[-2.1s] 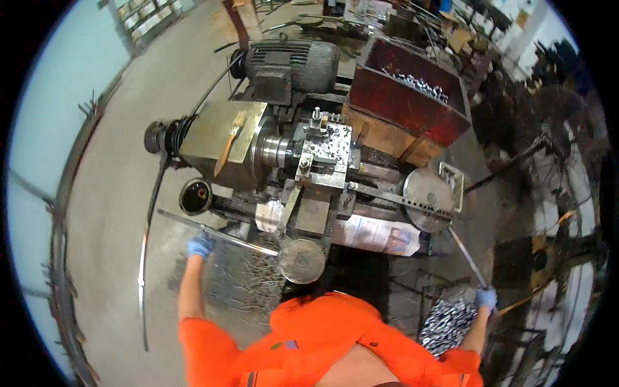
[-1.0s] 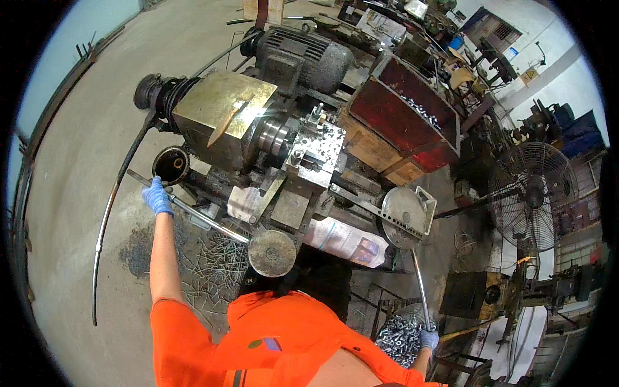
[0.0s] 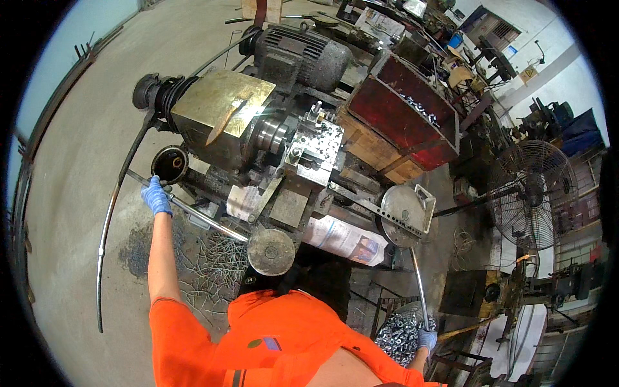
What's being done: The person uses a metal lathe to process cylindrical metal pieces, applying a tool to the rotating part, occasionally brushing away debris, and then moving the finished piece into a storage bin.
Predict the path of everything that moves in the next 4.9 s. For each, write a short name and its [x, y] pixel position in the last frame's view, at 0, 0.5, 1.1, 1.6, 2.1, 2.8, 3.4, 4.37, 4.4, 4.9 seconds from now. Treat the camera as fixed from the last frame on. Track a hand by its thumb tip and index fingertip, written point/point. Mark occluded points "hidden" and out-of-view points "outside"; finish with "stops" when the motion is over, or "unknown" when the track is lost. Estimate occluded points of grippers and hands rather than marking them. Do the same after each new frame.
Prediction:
right hand: [422, 330]/[426, 333] [420, 331]/[426, 333] [421, 331]/[426, 332] [419, 331]/[425, 333] [420, 332]/[425, 335] [418, 335]/[423, 336] [416, 333]/[420, 336] [414, 336]/[420, 339] stops

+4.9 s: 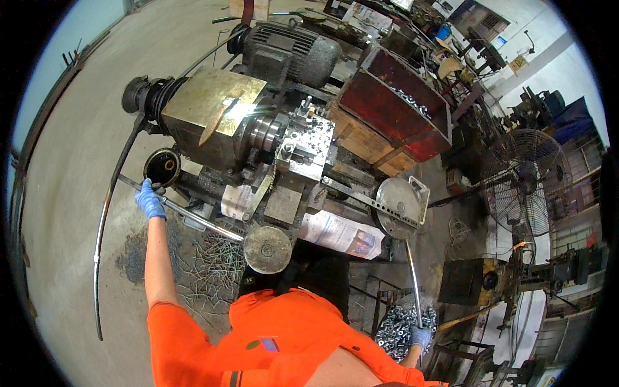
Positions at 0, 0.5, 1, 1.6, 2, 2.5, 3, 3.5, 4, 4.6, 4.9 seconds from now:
steel lever on large disc: [415, 283] [415, 283] [414, 285] [427, 279] [442, 238] [445, 246] [444, 249] [443, 250] [444, 247] [446, 241] [447, 241]
left hand: [147, 178]/[149, 180] [147, 179]/[149, 180] [148, 178]/[150, 179] [148, 181]/[152, 184] [157, 204]/[167, 205] [254, 213]/[255, 201] [241, 210]/[244, 206] [225, 263]/[221, 259] [246, 214]/[245, 205] [247, 218]/[245, 209] [231, 240]/[226, 237]
right hand: [413, 329]/[421, 330] [412, 328]/[420, 332] [412, 329]/[420, 332] [422, 283]/[430, 281] [437, 237]/[444, 233] [435, 241]/[443, 239] [436, 241]/[443, 243] [433, 243]/[441, 243] [434, 239]/[441, 240] [437, 234]/[441, 236] [437, 232]/[442, 235]

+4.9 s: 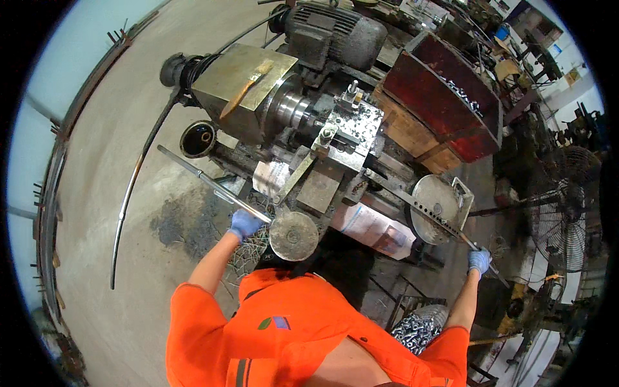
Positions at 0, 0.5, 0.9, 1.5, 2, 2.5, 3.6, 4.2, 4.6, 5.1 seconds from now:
long bent steel lever: [131, 185] [131, 185] [135, 180] [138, 185] [138, 185] [141, 180] [168, 161] [163, 137] hidden hidden
small cylindrical metal piece: [310, 119] [310, 119] [310, 119] [310, 119] [310, 119] [310, 119] [363, 117] hidden hidden hidden
left hand: [263, 218]/[259, 214] [221, 234]/[218, 234] [134, 177]/[131, 169] [227, 186]/[224, 186] [230, 191]/[227, 188] [147, 164]/[145, 160] [169, 174]/[165, 178] [161, 166]/[163, 164] [165, 159]/[168, 161] [161, 157]/[163, 159]
right hand: [475, 245]/[479, 249] [475, 244]/[482, 245] [472, 235]/[481, 231] [441, 245]/[448, 243] [452, 250]/[455, 251] [337, 137]/[346, 121] [345, 120]/[361, 124] [380, 193]/[390, 184] [424, 294]/[424, 298] [422, 312]/[426, 317]

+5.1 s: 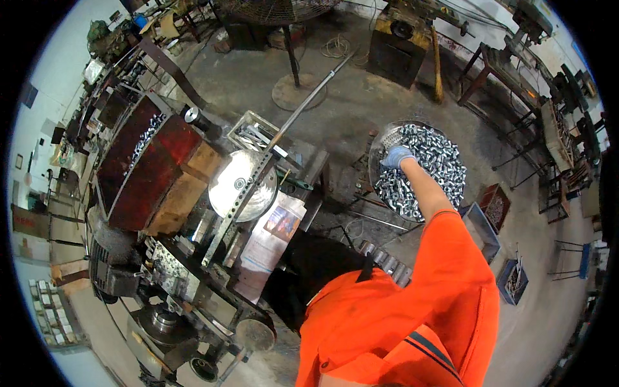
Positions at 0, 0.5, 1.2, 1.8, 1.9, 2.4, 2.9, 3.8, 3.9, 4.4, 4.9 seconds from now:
small cylindrical metal piece: hidden [380, 161] [325, 190] [217, 319] [224, 319] [220, 334] [165, 320] [167, 317] [167, 318] [167, 315] [162, 325]
left hand: outside outside outside/[198, 384] [220, 321]/[232, 316] [222, 321]/[233, 318] [221, 327]/[231, 325] outside outside outside outside [172, 375]/[160, 378]
right hand: [381, 164]/[390, 156] [377, 160]/[386, 153] [324, 198]/[331, 193] [252, 340]/[231, 331] [250, 340]/[237, 328] [242, 344]/[234, 328] [184, 324]/[179, 305] [182, 324]/[175, 301] [183, 324]/[176, 302] [182, 322]/[179, 298] [198, 312]/[194, 302]

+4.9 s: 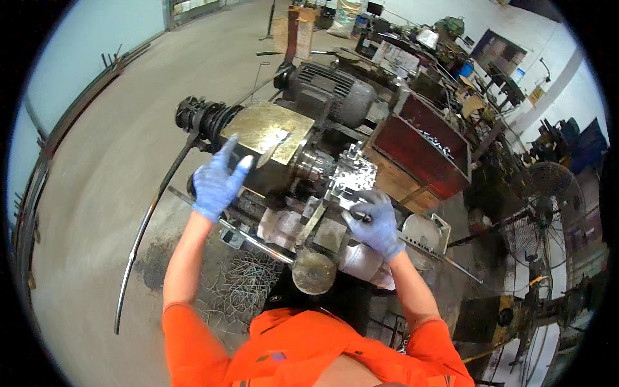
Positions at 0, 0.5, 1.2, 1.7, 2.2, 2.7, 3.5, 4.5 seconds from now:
straight steel lever with round hub: [232, 228] [232, 228] [232, 228] [232, 228] [232, 228] [217, 231] [228, 228] [231, 229]
steel lever on large disc: [462, 269] [462, 269] [462, 269] [462, 269] [467, 280] [444, 309] [438, 308] [437, 315]
wooden-handled brush: [272, 150] [310, 181] [312, 190] [270, 141] [275, 145] stops
left hand: [247, 162]/[233, 139] [308, 182]/[304, 177] [301, 196]/[305, 185] [262, 161]/[261, 142] [196, 230]/[194, 229] [225, 233]/[221, 230] [185, 197]/[190, 203] [198, 196]/[199, 198]
right hand: [347, 218]/[353, 214] [393, 282]/[395, 279] [388, 280]/[392, 277] [430, 263]/[434, 261] [453, 280]/[463, 274] [439, 304]/[446, 304] [443, 343]/[445, 344] [440, 355]/[443, 358]

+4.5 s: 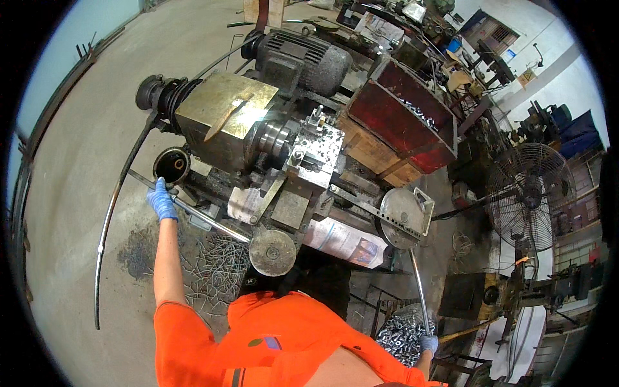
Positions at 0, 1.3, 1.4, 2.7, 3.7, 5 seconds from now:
steel lever on large disc: [421, 292] [418, 292] [417, 292] [418, 294] [416, 296] [410, 301]
right hand: [424, 335]/[428, 338] [421, 333]/[426, 333] [420, 333]/[426, 331] [418, 337]/[424, 341] [418, 340]/[422, 344] [411, 343]/[417, 348]

